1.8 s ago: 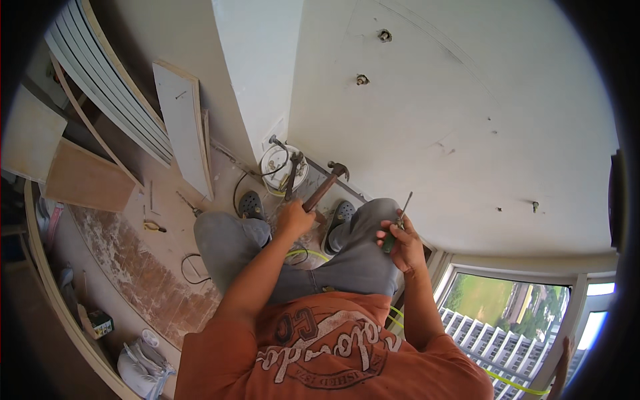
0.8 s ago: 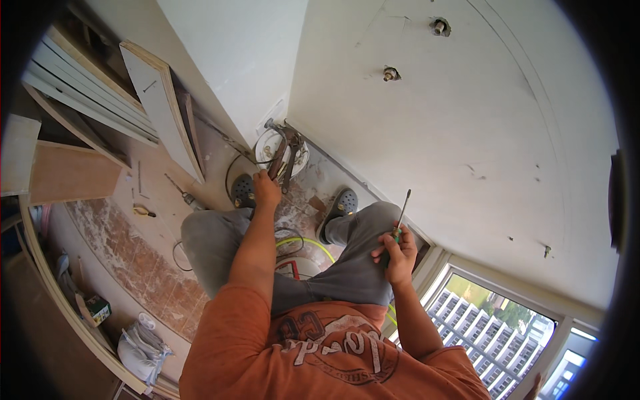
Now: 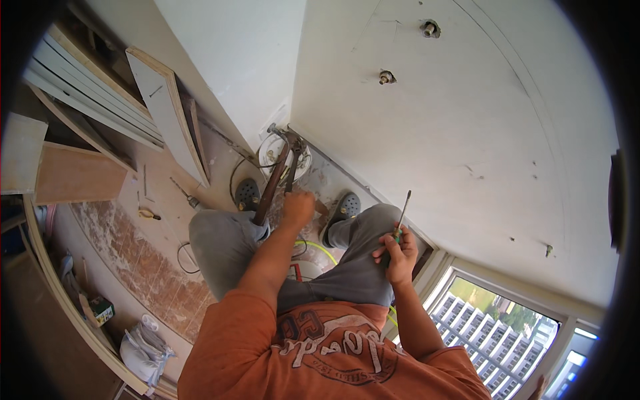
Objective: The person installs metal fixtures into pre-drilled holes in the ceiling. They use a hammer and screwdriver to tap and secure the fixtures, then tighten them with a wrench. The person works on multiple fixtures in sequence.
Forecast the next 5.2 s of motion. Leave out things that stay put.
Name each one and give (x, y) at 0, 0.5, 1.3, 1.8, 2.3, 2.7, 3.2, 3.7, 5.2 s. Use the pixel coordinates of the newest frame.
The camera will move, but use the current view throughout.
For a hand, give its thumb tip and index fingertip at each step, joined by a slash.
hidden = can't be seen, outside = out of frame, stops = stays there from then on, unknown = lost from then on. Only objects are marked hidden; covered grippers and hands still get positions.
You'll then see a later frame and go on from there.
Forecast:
claw hammer with dark wooden handle: (274, 180) (274, 180) (274, 180) (274, 180) (274, 180) (274, 180) (274, 180) (279, 168) (413, 220)
green-handled screwdriver: (398, 229) (399, 230) (323, 195) (265, 153) (268, 141) (266, 144) (313, 191) (397, 170) (450, 88)
left hand: (311, 200)/(308, 201) (300, 190)/(297, 189) (334, 194)/(336, 200) (263, 168)/(263, 157) (266, 154)/(267, 144) (264, 157)/(266, 149) (309, 211)/(306, 207) (272, 201)/(264, 193) (355, 212)/(341, 207)
right hand: (389, 237)/(394, 225) (389, 237)/(393, 225) (319, 212)/(324, 190) (356, 194)/(361, 180) (368, 200)/(370, 197) (366, 199)/(368, 196) (298, 197)/(297, 202) (393, 174)/(387, 160) (456, 65)/(436, 67)

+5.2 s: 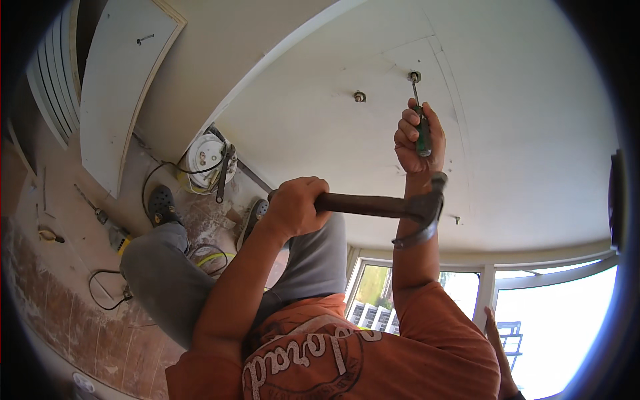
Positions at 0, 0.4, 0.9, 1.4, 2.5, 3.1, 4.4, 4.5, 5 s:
claw hammer with dark wooden handle: (372, 206) (370, 224) (346, 200) (335, 193) (308, 198) (274, 219) (264, 184) (255, 198) (266, 182)
green-handled screwdriver: (419, 116) (418, 115) (396, 117) (397, 107) (397, 96) (393, 91) (394, 89) (394, 91) (389, 87)
left hand: (334, 202)/(322, 199) (340, 202)/(326, 203) (320, 193)/(305, 190) (311, 195)/(301, 188) (326, 183)/(316, 184) (329, 183)/(318, 186) (314, 195)/(304, 201) (314, 190)/(305, 196) (305, 198)/(297, 205)
right hand: (427, 104)/(413, 102) (426, 101)/(411, 100) (407, 106)/(388, 104) (410, 94)/(399, 90) (411, 80)/(402, 80) (407, 78)/(397, 77) (406, 80)/(397, 77) (406, 83)/(396, 79) (405, 78)/(393, 74)

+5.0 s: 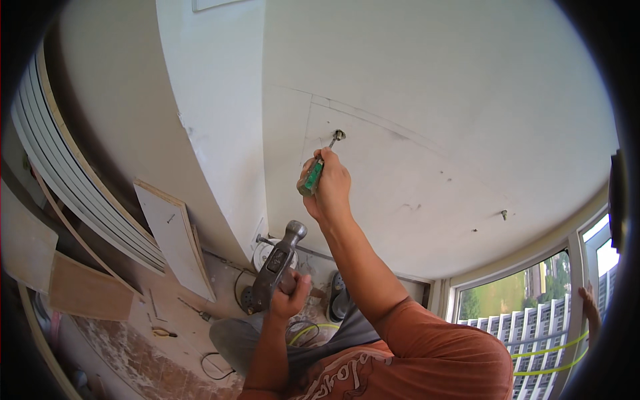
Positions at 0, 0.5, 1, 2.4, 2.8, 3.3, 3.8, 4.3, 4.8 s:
claw hammer with dark wooden handle: (279, 274) (259, 279) (239, 304) (265, 280) (262, 277) (241, 301) (250, 257) (267, 282) (295, 264)
green-handled screwdriver: (319, 166) (320, 162) (318, 160) (312, 180) (317, 170) (313, 161) (311, 182) (310, 201) (343, 189)
left hand: (304, 277)/(302, 284) (298, 262)/(298, 277) (286, 262)/(288, 267) (298, 281)/(296, 290) (297, 281)/(295, 288) (294, 259)/(294, 266) (294, 249)/(293, 261) (290, 280)/(289, 288) (311, 281)/(310, 292)
right hand: (326, 148)/(316, 154) (326, 146)/(318, 150) (324, 143)/(315, 147) (282, 183)/(305, 184) (291, 164)/(310, 173) (288, 145)/(305, 158) unknown

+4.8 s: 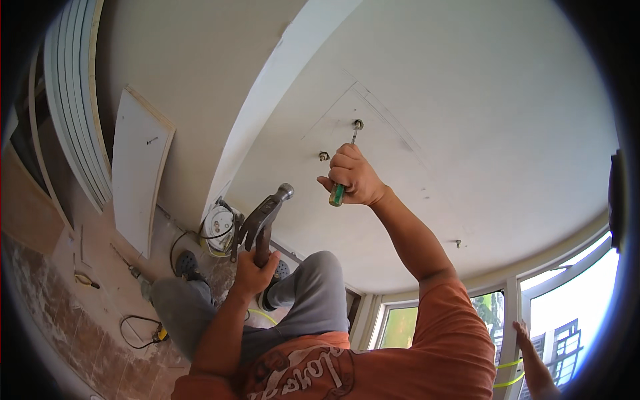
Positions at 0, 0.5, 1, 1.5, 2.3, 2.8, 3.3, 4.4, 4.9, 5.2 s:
claw hammer with dark wooden handle: (263, 232) (281, 242) (283, 256) (253, 236) (273, 240) (270, 227) (255, 261) (251, 245) (251, 219) (266, 229)
green-handled screwdriver: (345, 170) (350, 166) (348, 164) (333, 157) (344, 149) (337, 140) (341, 148) (348, 145) (342, 170) (340, 158)
left hand: (276, 254)/(271, 266) (286, 261)/(279, 268) (293, 266)/(286, 270) (274, 253)/(270, 263) (286, 258)/(279, 266) (308, 235)/(306, 247) (297, 252)/(295, 263) (276, 250)/(270, 264) (265, 249)/(261, 262) (274, 257)/(267, 265)
right hand: (324, 182)/(338, 181) (329, 176)/(345, 175) (323, 168)/(341, 168) (313, 152)/(331, 161) (318, 142)/(338, 152) (321, 124)/(336, 141) (321, 136)/(340, 149) (327, 133)/(345, 147) (316, 178)/(339, 175) (315, 166)/(341, 164)

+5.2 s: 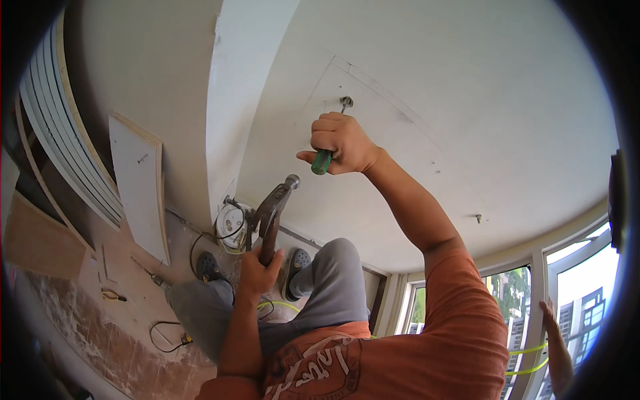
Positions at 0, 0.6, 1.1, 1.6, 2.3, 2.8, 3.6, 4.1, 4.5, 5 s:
claw hammer with dark wooden handle: (270, 225) (269, 298) (276, 210) (255, 278) (261, 259) (284, 271) (310, 294) (296, 234) (294, 226) (297, 207)
green-handled screwdriver: (330, 143) (329, 139) (325, 134) (322, 134) (338, 173) (338, 149) (336, 151) (338, 148) (335, 143) (334, 137)
left hand: (281, 252)/(276, 261) (304, 261)/(300, 263) (286, 237)/(285, 244) (296, 241)/(289, 248) (274, 255)/(268, 261) (294, 269)/(288, 272) (315, 251)/(305, 255) (293, 227)/(288, 231) (292, 222)/(289, 228) (298, 229)/(289, 235)
right hand: (305, 156)/(332, 149) (307, 144)/(334, 143) (306, 137)/(329, 138) (306, 136)/(330, 136) (315, 194)/(319, 182) (315, 169)/(342, 160) (322, 166)/(334, 162) (321, 160)/(340, 157) (315, 154)/(336, 151) (316, 148)/(335, 145)

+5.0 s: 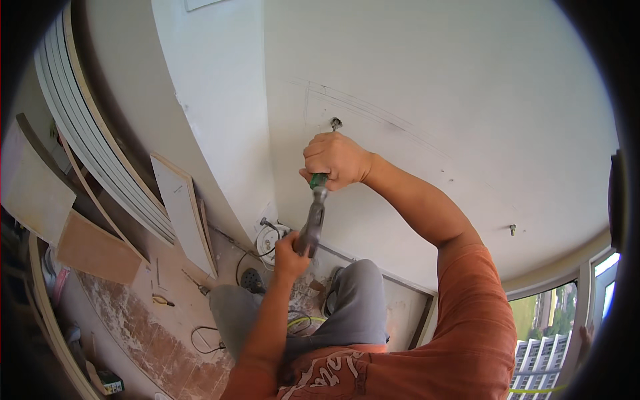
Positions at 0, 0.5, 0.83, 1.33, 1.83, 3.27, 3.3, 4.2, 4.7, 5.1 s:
claw hammer with dark wooden handle: (309, 230) (287, 287) (231, 292) (239, 286) (249, 280) (241, 275) (241, 276) (247, 270) (280, 267) (268, 284)
green-handled screwdriver: (324, 163) (328, 165) (285, 195) (314, 167) (305, 163) (306, 158) (304, 160) (305, 162) stops
left hand: (309, 251)/(301, 256) (299, 279)/(292, 284) (258, 275)/(260, 278) (266, 276)/(266, 281) (276, 276)/(275, 281) (281, 268)/(281, 272) (282, 267)/(282, 271) (281, 274)/(281, 278) (305, 262)/(305, 269) (303, 250)/(301, 260)
right hand: (308, 175)/(325, 170) (311, 180)/(329, 179) (279, 231)/(280, 218) (290, 181)/(299, 176) (277, 174)/(296, 173) (277, 165)/(303, 167) (277, 164)/(303, 168) (286, 175)/(288, 171) (287, 169)/(306, 171) (286, 168)/(309, 171)

